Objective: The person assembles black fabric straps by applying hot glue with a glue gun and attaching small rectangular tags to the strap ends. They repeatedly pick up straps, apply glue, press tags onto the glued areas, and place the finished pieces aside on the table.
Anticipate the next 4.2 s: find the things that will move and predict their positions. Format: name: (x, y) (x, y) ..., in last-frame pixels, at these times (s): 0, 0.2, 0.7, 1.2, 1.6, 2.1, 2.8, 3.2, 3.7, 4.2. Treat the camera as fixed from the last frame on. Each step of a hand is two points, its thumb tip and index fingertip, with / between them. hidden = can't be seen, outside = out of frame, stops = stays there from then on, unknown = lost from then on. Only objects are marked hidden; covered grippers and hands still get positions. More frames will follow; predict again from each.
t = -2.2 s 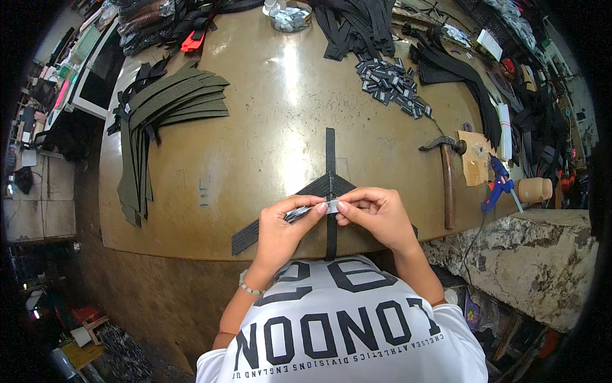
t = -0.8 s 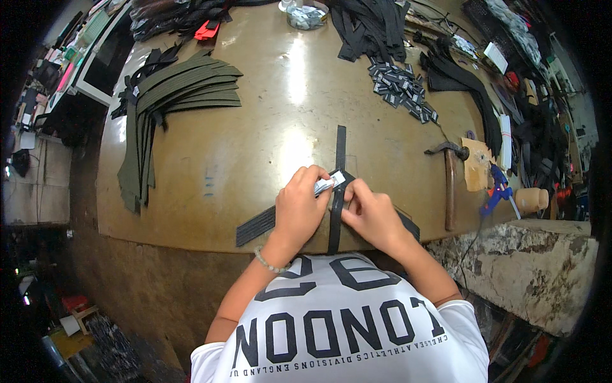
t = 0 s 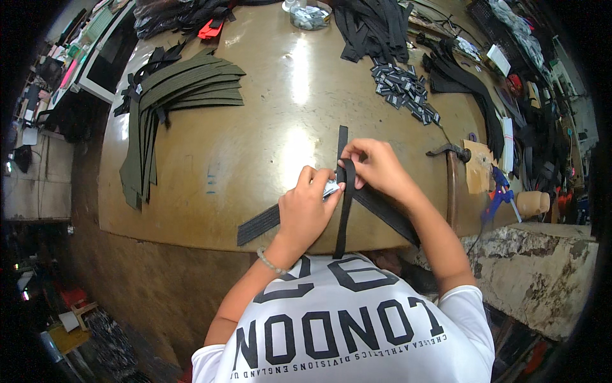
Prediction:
wooden-handled hammer: (451, 179) (451, 179) (451, 179) (451, 179) (363, 190) (426, 181) (436, 181) (435, 178) (434, 174) (439, 168)
wide black V-shaped strap: (352, 184) (348, 180) (342, 179) (343, 183) (337, 180) (351, 196) (137, 92) stops
narrow black webbing strip: (347, 177) (343, 142) (342, 131) (342, 133) (340, 125) (356, 143) (142, 62) hidden hidden hidden
narrow black webbing strip: hidden hidden hidden hidden hidden hidden hidden hidden (359, 48) (332, 57)
bunch of small tags: (330, 189) (336, 186) (318, 191) (316, 196) (308, 199) (328, 193) (121, 115) (219, 68) (352, 49) (297, 102)
small rectangular label tag: (335, 180) (334, 180) (332, 181) (332, 183) (330, 183) (342, 195) (131, 105) stops
left hand: (337, 190)/(334, 175) (337, 192)/(338, 170) (322, 191)/(327, 166) (322, 198)/(324, 177) (310, 201)/(310, 190) (329, 198)/(326, 186) (135, 97)/(129, 98) (370, 55)/(349, 55) (360, 55)/(344, 51) (319, 100)/(317, 109)
right hand: (353, 162)/(346, 158) (357, 126)/(352, 118) (355, 204)/(341, 185) (444, 181)/(454, 174) (378, 205)/(386, 204) (423, 194)/(423, 198) (435, 195)/(447, 194) (433, 193)/(445, 191) (431, 189)/(442, 188) (417, 180)/(436, 165)

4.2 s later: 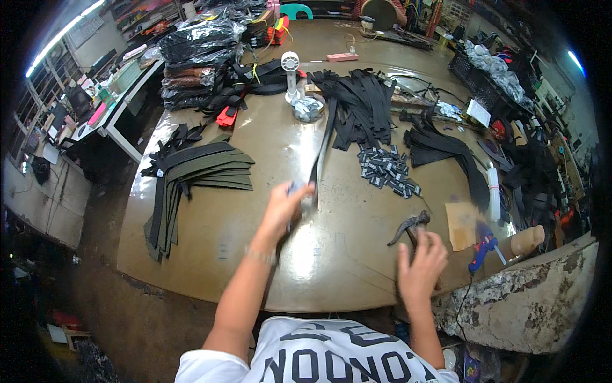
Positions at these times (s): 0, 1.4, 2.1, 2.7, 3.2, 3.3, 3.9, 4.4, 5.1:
blue hot glue gun: (486, 242) (486, 242) (486, 242) (486, 242) (486, 242) (486, 242) (494, 236) (352, 248) (337, 237)
narrow black webbing strip: (323, 148) (307, 229) (310, 232) stops
bunch of small tags: (295, 189) (300, 317) (305, 322) (306, 320) stops
left hand: (313, 187)/(312, 194) (307, 315)/(308, 301) (310, 318)/(315, 309) (309, 320)/(314, 311) (309, 320)/(313, 311) (309, 318)/(312, 311) stops
right hand: (399, 247)/(415, 232) (434, 235)/(450, 222) (314, 242)/(306, 225) (469, 255)/(483, 263) (313, 234)/(307, 216) (312, 233)/(306, 214) (487, 235)/(496, 235) (349, 261)/(366, 234) (347, 243)/(352, 222)

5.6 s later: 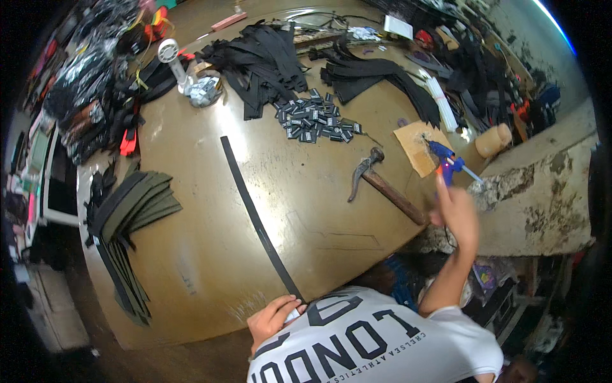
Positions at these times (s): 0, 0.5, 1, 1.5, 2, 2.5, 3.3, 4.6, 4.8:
blue hot glue gun: (448, 162) (448, 162) (448, 162) (448, 162) (448, 162) (448, 162) (445, 154) (328, 228) (448, 136)
wide black V-shaped strap: hidden (400, 73) (403, 61) (309, 199) (269, 234) (270, 236) (272, 241) (271, 246) (271, 247)
bunch of small tags: (293, 315) (292, 314) hidden hidden hidden hidden (261, 259) (258, 264) hidden
left hand: (304, 308)/(297, 302) (303, 308)/(296, 301) (304, 306)/(299, 299) (307, 306)/(300, 299) (307, 305)/(301, 299) (308, 308)/(302, 300) (266, 257)/(262, 246) (263, 265)/(258, 254) outside
right hand: (433, 173)/(433, 198) (394, 75)/(403, 74) (401, 63)/(415, 57) (321, 216)/(304, 187) (278, 236)/(275, 226) (282, 241)/(274, 231) (439, 151)/(446, 154) (339, 226)/(344, 206) (440, 138)/(446, 139)

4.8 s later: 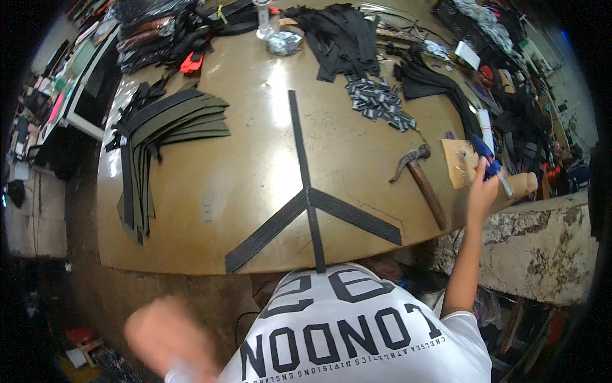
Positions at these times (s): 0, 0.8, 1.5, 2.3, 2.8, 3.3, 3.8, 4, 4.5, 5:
blue hot glue gun: (487, 160) (489, 180) stops
narrow black webbing strip: (306, 180) (306, 180) (306, 180) (306, 180) (306, 180) (306, 184) (303, 160) (303, 160) (302, 158) (300, 150)
bunch of small tags: hidden hidden (296, 279) (285, 205) (285, 202) (288, 208) stops
left hand: (234, 372)/(242, 362) outside (317, 284)/(317, 277) (305, 204)/(293, 210) (299, 200)/(285, 197) (301, 203)/(298, 196) (304, 204)/(299, 195) (303, 205)/(301, 194) (302, 207)/(300, 195) (312, 202)/(306, 185)
right hand: (479, 159)/(483, 164) (384, 125)/(388, 123) (384, 167)/(378, 160) (330, 211)/(334, 186) (331, 218)/(329, 204) (326, 248)/(314, 234) (309, 186)/(309, 185) (309, 185)/(306, 184) (308, 185)/(304, 182) (315, 167)/(323, 159)

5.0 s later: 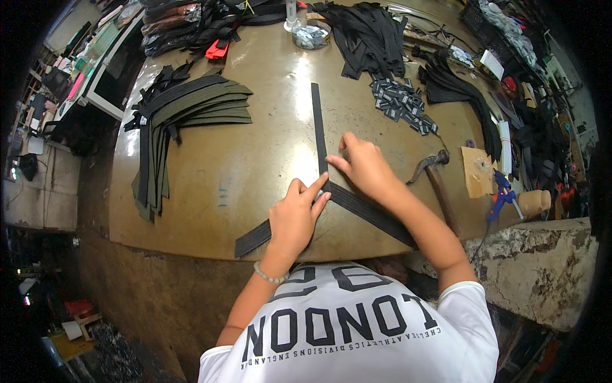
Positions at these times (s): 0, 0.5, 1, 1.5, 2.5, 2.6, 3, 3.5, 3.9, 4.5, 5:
wooden-handled hammer: (438, 184) (438, 184) (428, 175) (369, 195) hidden hidden hidden hidden (417, 168) stops
small white handheld fan: (291, 13) hidden hidden hidden outside (261, 2) (187, 179) (207, 178) (202, 182) (199, 185) (196, 186)
narrow black webbing strip: (320, 144) (320, 144) (324, 145) (325, 142) (322, 127) (322, 127) (322, 127) (322, 127) (322, 127) (330, 141) (330, 140)
bunch of small tags: (306, 203) (308, 202) (304, 205) (306, 206) (317, 217) (320, 215) (320, 205) (318, 204) (313, 209) (274, 228) (238, 245)
left hand: (328, 197)/(323, 179) (317, 200)/(317, 188) (307, 203)/(307, 192) (305, 209)/(308, 195) (320, 223)/(323, 204) (320, 223)/(325, 204) (320, 215)/(322, 195) (319, 212)/(322, 195) (323, 211)/(319, 193) (224, 193)/(208, 194) (265, 221)/(245, 214)
right hand: (334, 162)/(342, 155) (341, 218)/(333, 193) (426, 194)/(427, 195) (382, 210)/(391, 204) (277, 2)/(280, 2) (264, 8)/(265, 6) (204, 193)/(190, 181) (220, 192)/(213, 186) (322, 189)/(310, 171) (359, 219)/(356, 213) (359, 222)/(356, 214)

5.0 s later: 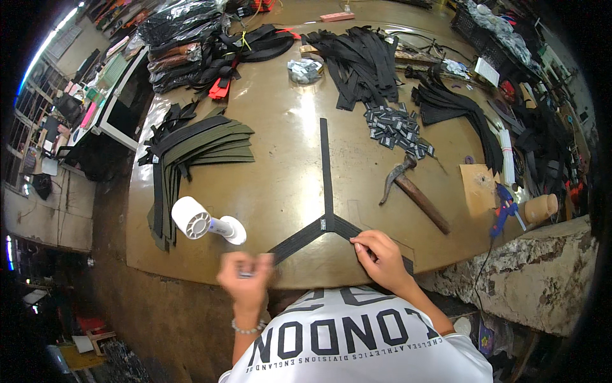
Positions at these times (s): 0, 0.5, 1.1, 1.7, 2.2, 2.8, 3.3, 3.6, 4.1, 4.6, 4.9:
blue hot glue gun: (506, 206) (506, 206) (506, 206) (506, 206) (506, 206) (506, 206) (506, 206) (505, 206) (489, 189) (367, 191) (368, 213)
narrow black webbing strip: (327, 174) (334, 175) (345, 181) (331, 233) (335, 240) (335, 229) stops
wide black V-shaped strap: (330, 223) (333, 218) (345, 222) (328, 213) stops
bunch of small tags: (246, 273) (306, 240) (319, 219) (310, 216) (321, 222) (301, 259) (204, 242) (199, 243) (315, 245) (313, 241) (312, 241)
left hand: (270, 252)/(251, 246) (327, 224)/(319, 229) (336, 220)/(331, 214) (318, 217)/(312, 203) (323, 225)/(329, 207) (309, 244)/(304, 235) (212, 224)/(205, 218) (209, 227)/(198, 220) (317, 234)/(319, 221) (317, 231)/(320, 217) (317, 230)/(320, 216)
right hand: (359, 249)/(356, 242) (370, 221)/(356, 212) (347, 213)/(344, 217) (329, 213)/(324, 201) (340, 233)/(334, 225) (379, 260)/(377, 240) (492, 232)/(493, 228) (503, 223)/(507, 225) (479, 194)/(489, 189) (364, 203)/(376, 181) (367, 225)/(377, 201)

